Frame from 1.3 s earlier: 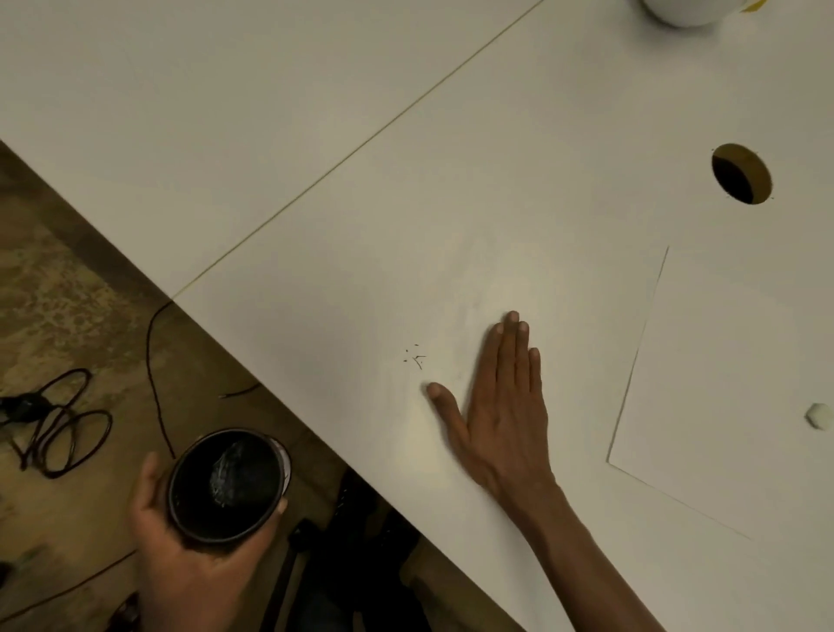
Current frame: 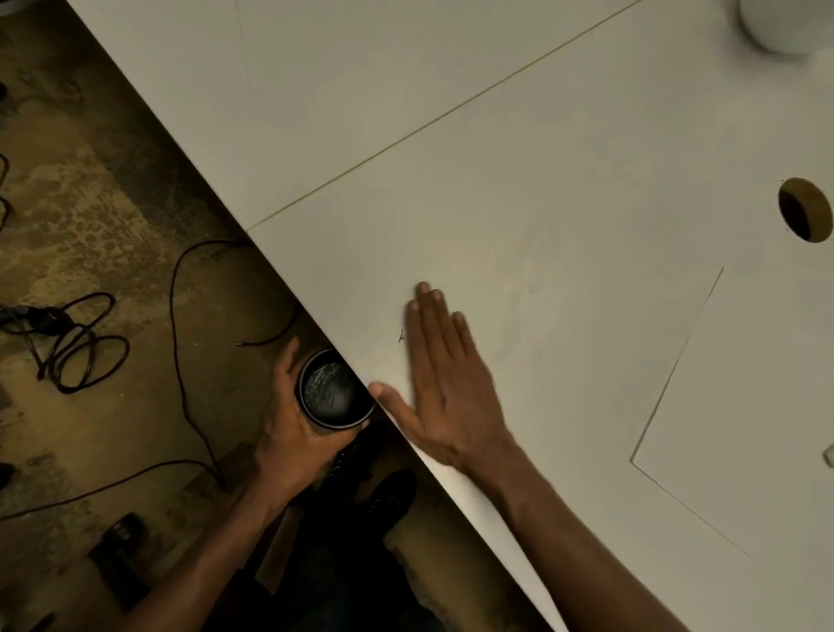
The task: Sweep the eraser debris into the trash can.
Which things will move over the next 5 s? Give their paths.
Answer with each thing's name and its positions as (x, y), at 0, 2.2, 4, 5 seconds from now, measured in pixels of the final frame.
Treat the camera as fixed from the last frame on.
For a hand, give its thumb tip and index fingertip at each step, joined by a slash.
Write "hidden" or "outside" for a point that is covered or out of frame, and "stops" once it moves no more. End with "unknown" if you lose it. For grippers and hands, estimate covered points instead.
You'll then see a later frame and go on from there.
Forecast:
small black cup-shaped trash can: (336, 388) (327, 386) (586, 361) (731, 232)
left hand: (375, 432)/(298, 338) (362, 430)/(282, 339) (636, 462)/(556, 271) (735, 286)/(726, 172)
right hand: (377, 379)/(419, 305) (394, 382)/(430, 317) (740, 459)/(809, 442) (782, 397)/(761, 402)

